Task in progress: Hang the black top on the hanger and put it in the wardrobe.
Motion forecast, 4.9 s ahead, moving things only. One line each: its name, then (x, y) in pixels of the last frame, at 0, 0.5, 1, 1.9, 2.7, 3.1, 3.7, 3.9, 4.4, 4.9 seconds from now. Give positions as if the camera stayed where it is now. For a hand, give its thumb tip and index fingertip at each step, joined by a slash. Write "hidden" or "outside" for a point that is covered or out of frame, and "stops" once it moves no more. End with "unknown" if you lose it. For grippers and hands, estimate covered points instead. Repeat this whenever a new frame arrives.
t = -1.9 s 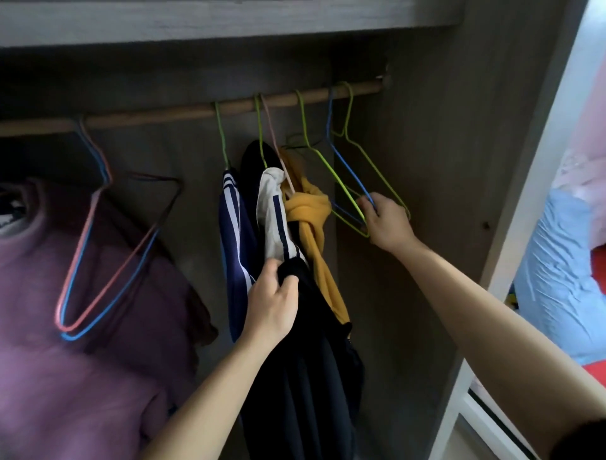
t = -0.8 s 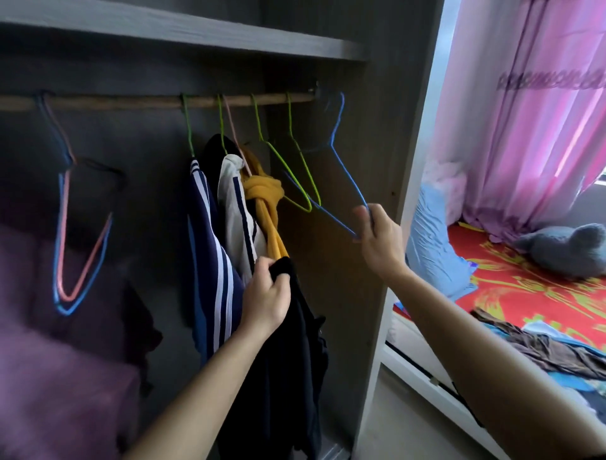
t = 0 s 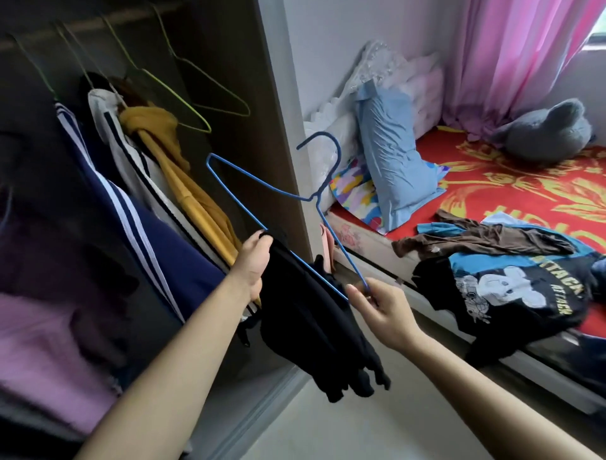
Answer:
black long-sleeved top: (312, 318) (304, 346) (303, 299) (266, 338) (284, 313) (283, 321) (271, 263) (272, 270) (272, 290) (282, 269)
blue wire hanger: (298, 218) (349, 263) (342, 253) (377, 290) (307, 263) (330, 254) (330, 203) (317, 189) (324, 166) (307, 172)
left hand: (271, 238)/(283, 234) (299, 263)/(308, 250) (261, 258)/(265, 252) (270, 240)/(265, 247) (263, 229)/(268, 226) (293, 217)/(296, 210) (287, 154)/(284, 177) (276, 152)/(273, 177) (280, 151)/(276, 161) (261, 157)/(258, 176)
right hand: (349, 285)/(355, 299) (339, 251)/(332, 246) (337, 242)/(332, 248) (362, 262)/(361, 277) (304, 231)/(297, 229) (331, 216)/(327, 220) (334, 163)/(326, 163) (345, 167)/(360, 146) (299, 229)/(302, 222) (361, 215)/(370, 218)

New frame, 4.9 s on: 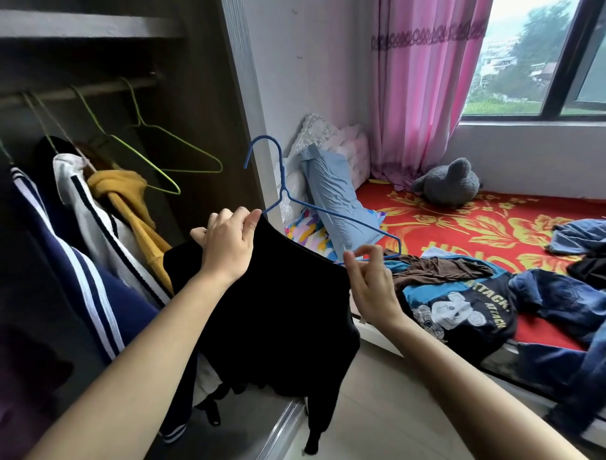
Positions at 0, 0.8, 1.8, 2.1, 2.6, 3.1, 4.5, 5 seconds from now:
black long-sleeved top: (279, 313) (273, 336) (280, 319) (293, 334) (268, 336) (294, 350) (287, 327) (302, 323)
blue wire hanger: (294, 220) (303, 225) (315, 244) (310, 241) (309, 254) (338, 270) (333, 263) (328, 250)
left hand: (253, 210)/(246, 227) (268, 219)/(270, 233) (242, 243)/(248, 244) (247, 244)/(246, 256) (251, 237)/(250, 246) (277, 267)/(277, 286) (281, 239)/(281, 244) (310, 236)/(302, 239)
right hand: (347, 254)/(353, 256) (352, 229)/(359, 203) (366, 231)/(366, 236) (360, 216)/(368, 224) (348, 244)/(365, 255) (321, 241)/(310, 245) (338, 225)/(338, 240) (353, 245)/(356, 242)

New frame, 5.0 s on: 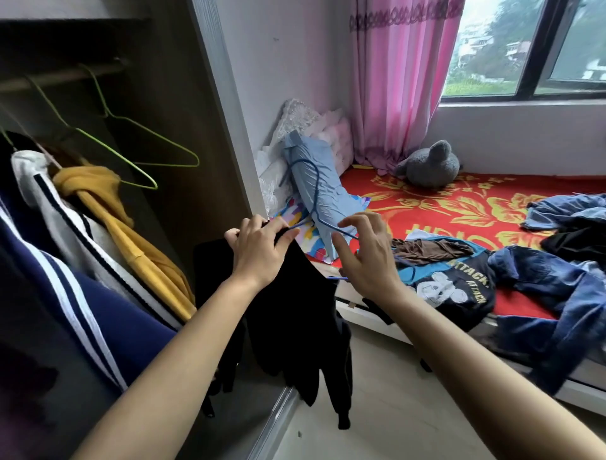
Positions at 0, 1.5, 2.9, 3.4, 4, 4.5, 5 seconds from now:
black long-sleeved top: (292, 313) (305, 308) (285, 319) (293, 328) (309, 331) (307, 334) (288, 323)
blue wire hanger: (314, 239) (290, 220) (261, 251) (251, 235) (281, 246) (319, 259) (325, 273)
left hand: (295, 226)/(287, 229) (267, 220)/(275, 218) (245, 227)/(239, 224) (260, 247)/(256, 238) (289, 228)/(286, 225) (277, 272)/(281, 265) (250, 253)/(252, 244)
right hand: (338, 233)/(341, 230) (362, 228)/(343, 245) (355, 286)/(357, 282) (358, 266)/(363, 267) (311, 265)/(306, 274) (319, 267)/(326, 280) (325, 271)/(335, 284)

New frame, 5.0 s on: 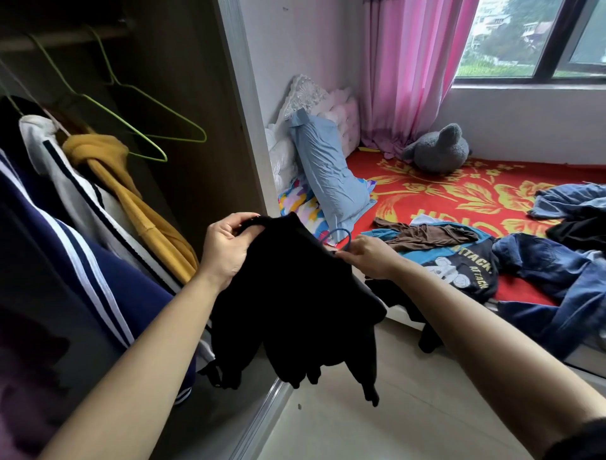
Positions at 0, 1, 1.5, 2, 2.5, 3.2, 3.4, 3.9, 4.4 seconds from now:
black long-sleeved top: (298, 299) (304, 311) (312, 287) (294, 277) (224, 239) (164, 152) (166, 171) (164, 187) (148, 195)
blue wire hanger: (336, 251) (321, 241) (292, 203) (248, 176) (186, 139) (84, 61) (99, 92) (92, 93) (92, 93)
left hand: (262, 229)/(265, 219) (274, 253)/(283, 245) (252, 229)/(251, 217) (214, 220)/(218, 210) (123, 171)/(106, 141) (37, 97)/outside (37, 98)/outside (42, 104)/outside (138, 272)/(118, 250)
right hand: (336, 250)/(345, 262) (318, 222)/(331, 231) (309, 195)/(320, 216) (269, 176)/(289, 196) (208, 150)/(206, 164) (103, 74)/(95, 65) (115, 102)/(103, 91) (115, 117)/(113, 103) (177, 241)/(180, 213)

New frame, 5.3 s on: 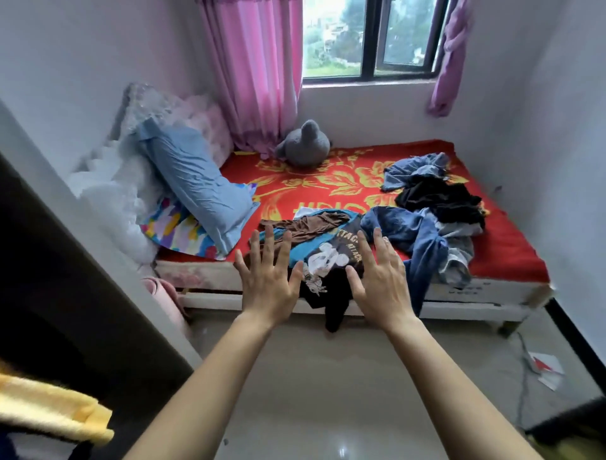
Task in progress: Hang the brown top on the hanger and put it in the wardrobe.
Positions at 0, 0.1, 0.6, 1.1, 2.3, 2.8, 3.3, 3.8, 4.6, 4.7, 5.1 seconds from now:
brown long-sleeved top: (298, 228) (298, 228) (298, 228) (298, 228) (308, 228) (305, 230) (303, 220) (299, 183) (270, 255) (263, 282) (188, 408)
left hand: (299, 262)/(286, 232) (328, 257)/(316, 228) (350, 224)/(339, 204) (348, 181)/(341, 169) (316, 234)/(313, 235) (329, 233)/(321, 236) (309, 222)/(308, 221) (283, 170)/(281, 166) (220, 222)/(224, 241) (209, 251)/(203, 270) (25, 428)/(59, 437)
right hand: (349, 268)/(364, 233) (376, 262)/(390, 229) (393, 237)/(402, 214) (382, 192)/(387, 179) (339, 221)/(340, 214) (337, 234)/(337, 233) (335, 221)/(337, 221) (316, 156)/(314, 162) (255, 169)/(261, 175) (253, 183)/(252, 186) (158, 252)/(147, 262)

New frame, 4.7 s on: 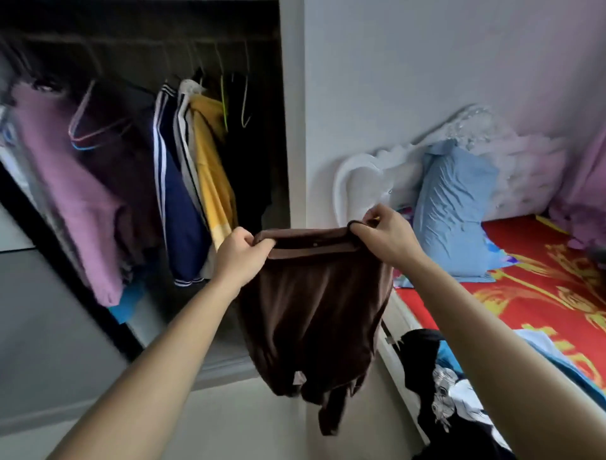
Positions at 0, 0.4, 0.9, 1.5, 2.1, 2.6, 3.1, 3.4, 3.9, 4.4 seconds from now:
brown long-sleeved top: (317, 308) (210, 310) (176, 245) (149, 221) (171, 210) (180, 214) (192, 238) (201, 253) (216, 294) (232, 315)
lime green wire hanger: (246, 100) (246, 100) (246, 100) (246, 100) (242, 90) (237, 85) (232, 147) (227, 195) (231, 247) (296, 285)
left hand: (269, 237)/(260, 245) (140, 228)/(141, 243) (86, 163)/(90, 173) (98, 127)/(112, 134) (153, 138)/(148, 142) (165, 141)/(160, 141) (199, 175)/(207, 174) (208, 198)/(215, 194) (231, 222)/(232, 212) (223, 235)/(225, 233)
right hand: (352, 221)/(361, 225) (252, 212)/(243, 212) (175, 155)/(171, 158) (142, 131)/(143, 132) (235, 104)/(247, 105) (231, 111)/(233, 118) (219, 188)/(217, 210) (192, 228)/(206, 242) (203, 238)/(210, 241) (289, 270)/(281, 276)

